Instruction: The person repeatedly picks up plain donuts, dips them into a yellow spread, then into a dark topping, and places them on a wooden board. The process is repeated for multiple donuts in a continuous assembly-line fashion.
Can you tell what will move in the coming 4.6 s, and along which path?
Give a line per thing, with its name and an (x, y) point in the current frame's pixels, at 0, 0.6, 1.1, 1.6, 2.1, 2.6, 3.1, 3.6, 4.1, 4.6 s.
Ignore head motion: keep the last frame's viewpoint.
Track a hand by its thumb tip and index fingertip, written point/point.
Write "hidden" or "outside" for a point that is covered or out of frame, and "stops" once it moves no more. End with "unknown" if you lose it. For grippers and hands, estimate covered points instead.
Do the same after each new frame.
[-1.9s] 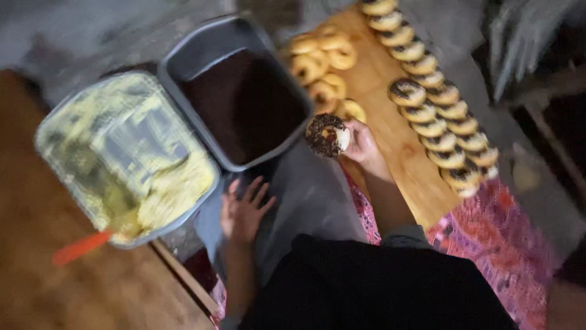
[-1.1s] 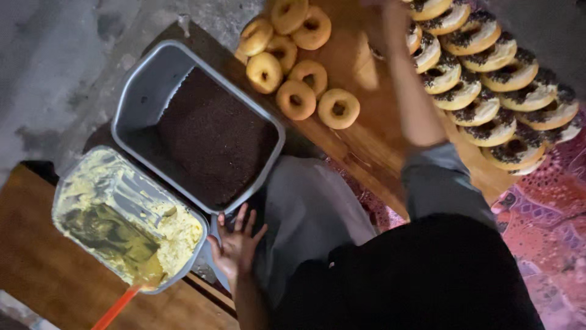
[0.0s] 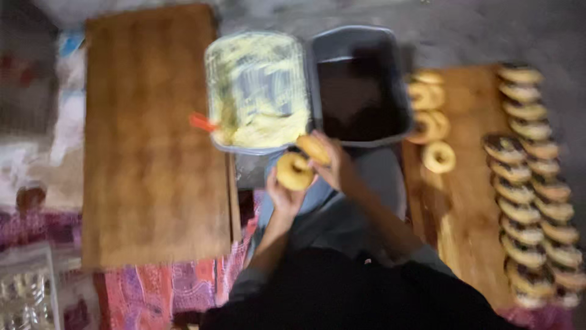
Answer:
ring donut: (313, 148) (251, 125) (238, 147) (251, 156) (255, 160) (275, 151) (285, 161) (348, 121) (451, 135) (514, 115)
ring donut: (295, 171) (261, 164) (261, 168) (257, 168) (264, 169) (269, 163) (279, 171) (319, 178) (289, 168) (317, 180)
left hand: (274, 169)/(292, 155) (216, 175)/(233, 158) (216, 172)/(231, 155) (218, 170)/(231, 153) (223, 169)/(241, 154) (233, 170)/(248, 155) (257, 165)/(272, 155) (292, 164)/(309, 156) (288, 155)/(299, 142) (320, 159)/(339, 157)
right hand: (312, 167)/(317, 143) (250, 141)/(242, 131) (236, 157)/(226, 141) (251, 176)/(235, 158) (265, 180)/(255, 162) (269, 179)/(266, 168) (295, 186)/(283, 154) (349, 126)/(348, 117) (477, 138)/(475, 127) (539, 124)/(536, 119)

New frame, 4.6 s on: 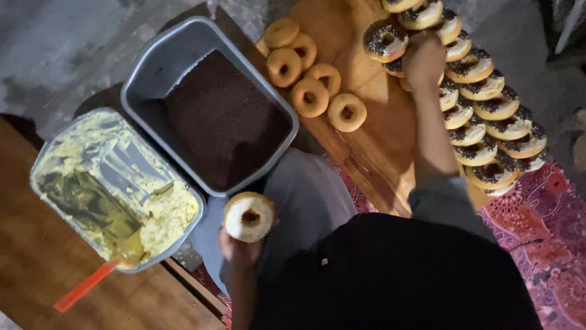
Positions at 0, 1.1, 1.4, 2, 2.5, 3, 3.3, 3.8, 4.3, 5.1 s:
ring donut: (249, 217) (309, 111) (358, 42) (382, 26) (364, 15) stops
ring donut: (347, 112) (347, 112) (347, 112) (347, 112) (348, 103) (344, 105) (255, 175) (132, 211) (129, 214) (103, 233)
ring donut: (309, 97) (309, 97) (309, 97) (309, 97) (309, 97) (331, 118) (249, 189) (162, 249) (177, 221) (162, 248)
left hand: (227, 221)/(247, 201) (200, 217)/(216, 199) (179, 225)/(202, 201) (189, 205)/(216, 183) (189, 208)/(215, 185) (205, 210)/(222, 189) (243, 204)/(226, 189) (130, 287)/(135, 265) (169, 246)/(157, 237) (121, 291)/(127, 258)
right hand: (407, 48)/(402, 44) (309, 109)/(296, 107) (371, 50)/(378, 33) (393, 61)/(417, 14) (355, 89)/(379, 49) (332, 104)/(359, 83) (258, 175)/(252, 163) (134, 225)/(124, 222) (128, 217)/(115, 211) (123, 255)/(105, 247)

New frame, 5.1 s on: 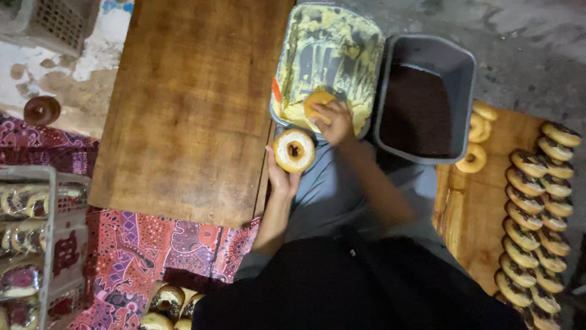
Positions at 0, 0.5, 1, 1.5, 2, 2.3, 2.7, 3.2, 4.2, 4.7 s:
ring donut: (320, 106) (326, 148) (395, 137) (353, 155) (396, 136) (466, 166) (566, 158) (551, 150) stops
ring donut: (294, 150) (311, 151) (342, 161) (332, 156) (356, 178) (353, 165) (391, 168) (406, 197) (479, 172) (569, 130)
left hand: (268, 146)/(292, 133) (299, 143)/(316, 135) (329, 156)/(345, 146) (323, 147)/(341, 142) (340, 163)/(357, 162) (347, 150)/(366, 148) (397, 156)/(410, 154) (410, 167)/(419, 174) (385, 149)/(403, 155) (404, 142)/(420, 155)
right hand: (308, 129)/(309, 114) (333, 170)/(341, 151) (380, 157)/(393, 147) (370, 172)/(367, 146) (405, 137)/(401, 130) (496, 176)/(495, 167) outside (457, 167)/(443, 161) (511, 180)/(503, 171) outside

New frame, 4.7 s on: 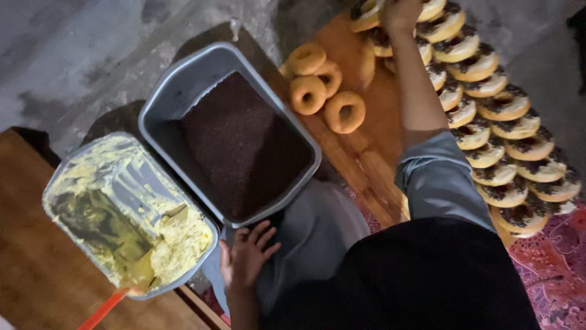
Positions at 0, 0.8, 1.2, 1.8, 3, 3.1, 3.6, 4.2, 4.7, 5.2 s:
ring donut: (368, 13) (349, 41) stops
ring donut: (307, 59) (307, 59) (267, 219) (175, 232) (189, 273) (186, 287) (204, 251) (216, 209) (266, 179) (467, 224)
ring donut: (308, 94) (313, 100) (275, 247) (201, 308) (196, 292) (191, 292) (207, 273) (215, 259) (239, 251) (210, 251)
left hand: (220, 242)/(247, 230) (228, 239)/(252, 231) (272, 280)/(252, 257) outside outside/(160, 314) outside/(162, 317) outside/(179, 300) (174, 300)/(187, 272) (202, 282)/(213, 258) (185, 279)/(198, 247)
right hand: (390, 2)/outside (344, 87)/(354, 68) (282, 299)/(273, 264) (151, 286)/(136, 277) outside outside (194, 318)/outside (209, 249)/(201, 235) (273, 179)/(262, 172) (487, 236)/(487, 230)

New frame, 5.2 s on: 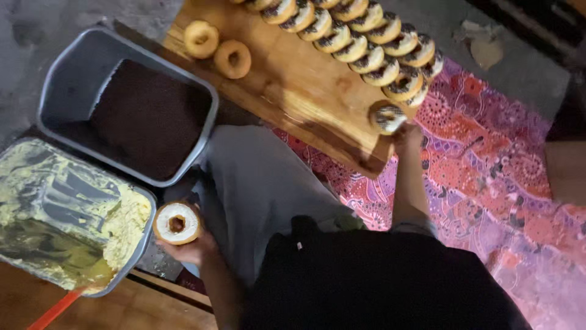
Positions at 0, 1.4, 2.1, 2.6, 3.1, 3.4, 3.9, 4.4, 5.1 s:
ring donut: (387, 117) (388, 134) stops
ring donut: (177, 224) (199, 120) (376, 119) (373, 121) (367, 123) (373, 117) stops
ring donut: (201, 39) (201, 39) (201, 39) (201, 39) (201, 39) (201, 39) (201, 39) (175, 182) (41, 312)
ring donut: (233, 60) (233, 60) (233, 60) (233, 60) (233, 60) (233, 60) (196, 37) (182, 213) (107, 319)
left hand: (155, 243)/(160, 214) (160, 236)/(178, 213) (148, 236)/(167, 216) (149, 241)/(168, 221) (146, 243)/(167, 222) (151, 229)/(170, 210) (155, 211)/(171, 193) (178, 209)/(157, 200) (115, 314)/(112, 294)
right hand: (403, 119)/(402, 116) (198, 120)/(187, 120) (392, 113)/(394, 112) (366, 140)/(379, 103) (360, 144)/(374, 105) (291, 100)/(303, 74) (237, 29)/(247, 12) (195, 150)/(195, 145) (87, 276)/(71, 279)

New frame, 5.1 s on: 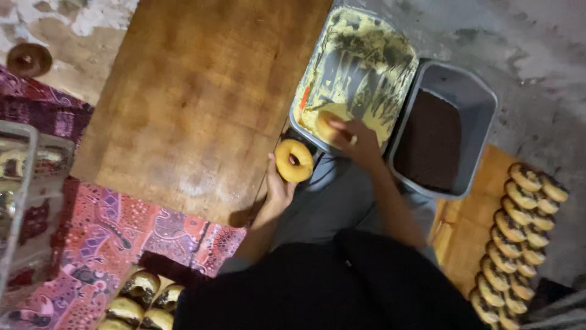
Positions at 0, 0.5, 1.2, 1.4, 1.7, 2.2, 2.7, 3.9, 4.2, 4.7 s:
ring donut: (331, 126) (335, 114) (357, 155) (362, 178) (411, 179) (385, 179) (426, 130) (469, 314) stops
ring donut: (294, 160) (303, 154) (313, 167) (367, 194) (377, 191) (373, 177) (375, 171) (429, 242) (441, 131) (493, 198)
left hand: (267, 150)/(286, 144) (278, 149)/(296, 141) (290, 155)/(307, 146) (342, 190)/(348, 170) (346, 181)/(359, 171) (340, 171)/(353, 164) (334, 168)/(349, 162) (394, 208)/(392, 207) (386, 188)/(395, 191) (388, 184)/(402, 187)
right hand: (330, 137)/(328, 126) (328, 136)/(328, 120) (344, 177)/(351, 159) (351, 196)/(356, 180) (388, 198)/(403, 190) (394, 193)/(398, 169) (428, 137)/(428, 133) (427, 229)/(424, 215) (437, 133)/(441, 125) (478, 204)/(474, 193)

